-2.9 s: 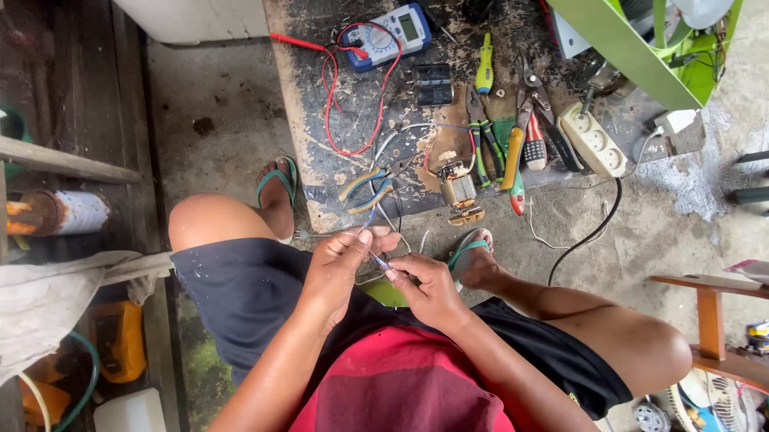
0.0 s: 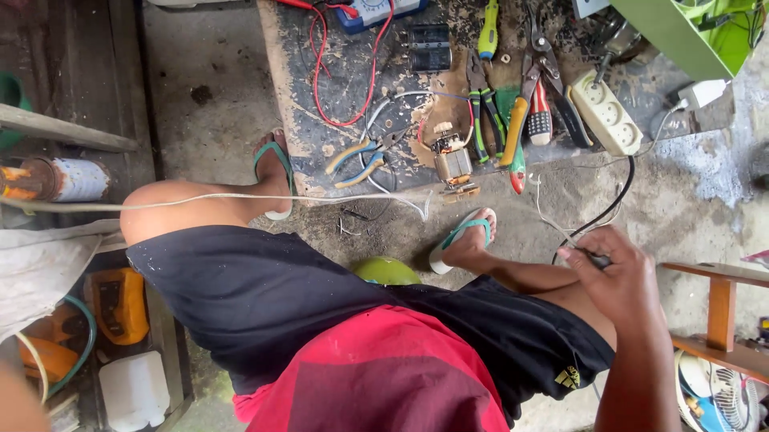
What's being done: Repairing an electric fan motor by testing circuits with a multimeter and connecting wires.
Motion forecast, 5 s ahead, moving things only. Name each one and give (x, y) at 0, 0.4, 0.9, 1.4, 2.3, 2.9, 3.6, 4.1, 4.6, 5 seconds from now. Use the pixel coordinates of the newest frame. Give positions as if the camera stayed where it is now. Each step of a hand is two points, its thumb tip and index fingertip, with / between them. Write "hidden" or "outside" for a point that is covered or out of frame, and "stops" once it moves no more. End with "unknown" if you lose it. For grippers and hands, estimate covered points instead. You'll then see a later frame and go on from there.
grey power cord with plug: (348, 199) (294, 197) (285, 165) (249, 81) (303, 134) (298, 133) (300, 134) (308, 134) (228, 116) (212, 146)
red multimeter probe: (296, 4) (296, 4) (296, 4) outside (323, 117) (320, 119) (319, 128) (316, 123) (272, 120) (263, 155)
right hand: (564, 252)/(575, 249) (376, 263)/(380, 263) (281, 170)/(285, 139) (270, 12)/outside (317, 122)/(314, 108) (313, 128)/(311, 96) (318, 130)/(298, 99) (320, 136)/(315, 103) (415, 157)/(402, 149) (385, 227)/(392, 201)

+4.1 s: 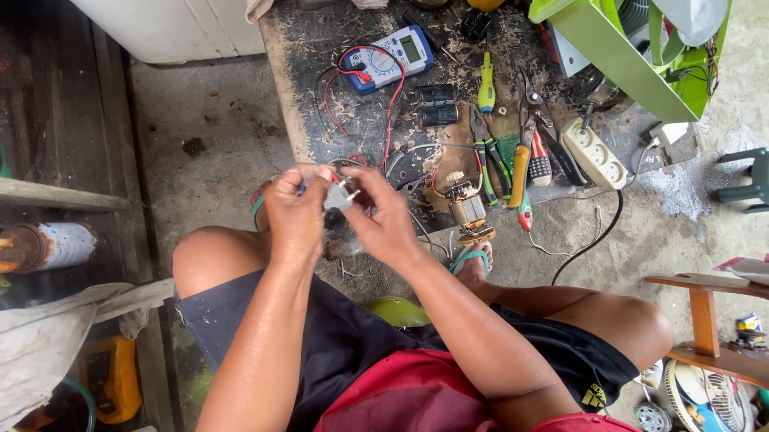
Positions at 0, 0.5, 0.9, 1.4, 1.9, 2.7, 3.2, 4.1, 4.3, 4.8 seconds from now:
grey power cord with plug: (339, 196) (266, 186) (251, 217) (247, 248) (286, 237) (304, 225) (327, 204) (345, 196) (343, 197) (344, 190)
red multimeter probe: (335, 179) (294, 182) (293, 217) (299, 250) (321, 246) (332, 232) (350, 220) (354, 214) stops
black multimeter probe: hidden hidden (407, 246) (407, 246) (407, 246) (415, 219) (438, 180) (419, 188) (415, 173) (417, 148)
left hand: (326, 169)/(326, 167) (260, 157)/(264, 156) (255, 191)/(263, 186) (272, 218)/(281, 217) (303, 209)/(308, 209) (311, 196)/(314, 201) (326, 180)/(324, 186) (336, 172)/(340, 173) stops
right hand: (351, 197)/(348, 167) (441, 211)/(430, 205) (406, 273)/(407, 246) (433, 258)/(426, 253) (388, 192)/(398, 187) (498, 86)/(493, 89) (471, 84)/(468, 74) (436, 181)/(429, 179) (424, 171)/(422, 166) (435, 153)/(425, 148)

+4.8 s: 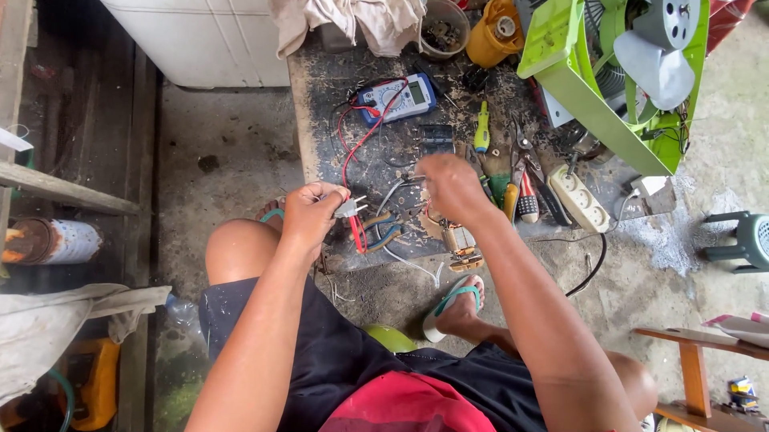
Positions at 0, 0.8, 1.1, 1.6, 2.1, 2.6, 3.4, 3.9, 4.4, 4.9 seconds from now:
grey power cord with plug: (347, 209) (353, 213) (355, 214) (359, 220) (365, 230) (363, 229) (359, 222) (362, 228) (360, 236) (361, 236)
black multimeter probe: (417, 180) (396, 217) (383, 218) (384, 227) (391, 248) (390, 248) (382, 237) (395, 255) (376, 245) (379, 244)
left hand: (344, 191)/(347, 194) (348, 192)/(353, 192) (350, 193)/(355, 192) (357, 197)/(362, 195) (359, 207)/(367, 206) (357, 205)/(363, 207) (350, 201)/(357, 201) (357, 204)/(362, 206) (358, 210)/(364, 205) (356, 211)/(362, 208)
right hand: (433, 185)/(424, 180) (393, 224)/(387, 201) (384, 223)/(378, 202) (383, 219)/(379, 207) (381, 230)/(382, 224) (380, 226)/(380, 221) (378, 231)/(378, 224) (381, 233)/(379, 221) (379, 241)/(378, 230) (379, 238)/(379, 235)

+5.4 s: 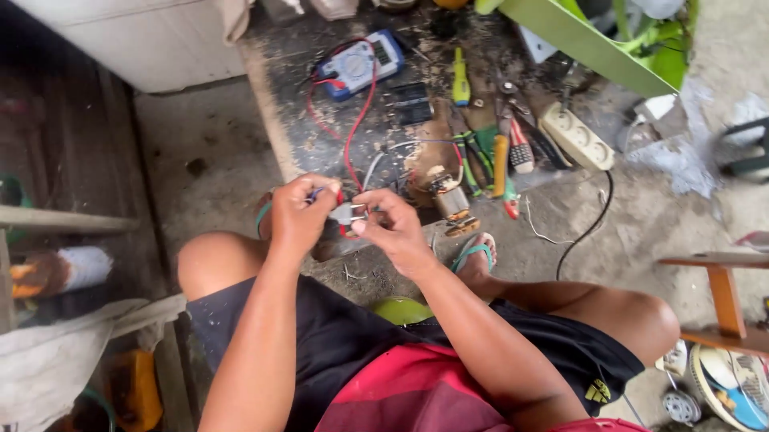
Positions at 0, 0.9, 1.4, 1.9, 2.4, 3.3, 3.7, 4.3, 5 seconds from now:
red multimeter probe: (341, 224) (358, 227) (377, 196) (372, 198) (370, 187) (370, 213) (365, 221) (362, 204) (358, 197)
left hand: (332, 188)/(338, 184) (331, 186)/(336, 179) (358, 213)/(351, 201) (355, 206)/(350, 194) (355, 200)/(351, 187) (351, 197)/(353, 190) (343, 187)/(348, 196) (356, 200)/(354, 194) (341, 188)/(338, 189)
right hand: (357, 222)/(357, 200) (351, 221)/(360, 199) (354, 205)/(342, 200) (354, 204)/(348, 202) (364, 200)/(362, 184) (362, 211)/(362, 198) (359, 219)/(354, 204) (367, 212)/(362, 201) (381, 200)/(377, 193)

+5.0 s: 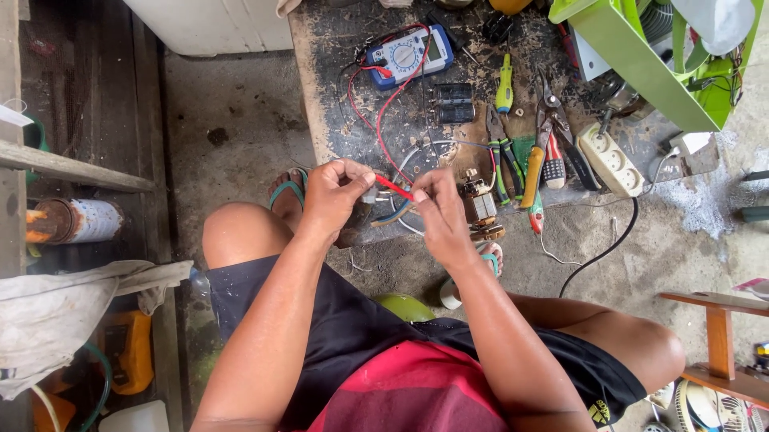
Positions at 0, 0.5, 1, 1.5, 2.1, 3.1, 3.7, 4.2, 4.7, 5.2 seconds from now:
grey power cord with plug: (369, 194) (373, 194) (375, 196) (375, 195) (372, 194) (369, 194) (335, 182) (354, 208) (381, 195) (387, 193)
red multimeter probe: (394, 187) (387, 178) (391, 181) (392, 179) (394, 180) (390, 178) (374, 76) (384, 93) stops
black multimeter probe: (408, 206) (407, 204) (407, 205) (408, 203) (402, 209) (408, 203) (337, 171) (359, 170) (356, 151) (356, 151)
left hand: (377, 176)/(373, 176) (376, 173)/(373, 172) (379, 175)/(376, 176) (375, 173)/(375, 176) (370, 173)/(371, 177) (367, 168)/(366, 169) (324, 162)/(326, 155) (359, 181)/(359, 160) (391, 198)/(388, 181) (417, 213)/(401, 166)
right hand: (419, 194)/(415, 186) (401, 200)/(395, 186) (396, 201)/(394, 192) (397, 201)/(394, 191) (390, 206)/(389, 198) (395, 204)/(403, 177) (365, 131)/(397, 66) (368, 195)/(364, 188) (445, 166)/(446, 155) (485, 153)/(489, 153)

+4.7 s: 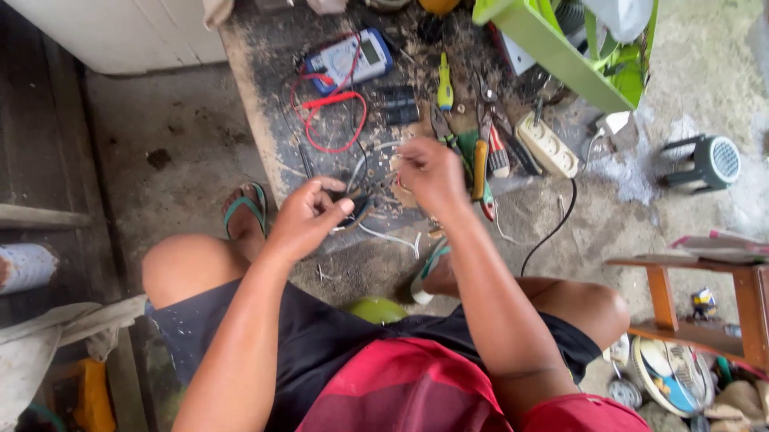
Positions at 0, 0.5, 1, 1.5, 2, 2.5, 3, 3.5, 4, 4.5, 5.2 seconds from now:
grey power cord with plug: (336, 206) (342, 204) (385, 167) (358, 175) (359, 178) (346, 184) (343, 186) (343, 188) (308, 180) (301, 188) (306, 193)
small electric motor: (434, 205) (434, 205) (434, 205) (428, 201) (429, 202) (423, 192) (418, 183) (413, 194) (425, 212) stops
left hand: (347, 209)/(342, 191) (374, 220)/(352, 176) (395, 172)/(403, 156) (406, 158)/(424, 151) (410, 146)/(416, 145) (399, 165)/(396, 167) (398, 164)/(392, 165) (404, 149)/(399, 157) (358, 158)/(354, 152) (347, 173)/(346, 168) (370, 162)/(366, 158)
right hand: (396, 171)/(395, 160) (432, 155)/(436, 154) (437, 153)/(430, 155) (437, 153)/(428, 150) (441, 150)/(431, 129) (401, 184)/(406, 178) (409, 187)/(409, 181) (395, 196)/(396, 192) (389, 164)/(383, 149) (381, 160)/(376, 153) (412, 151)/(403, 139)

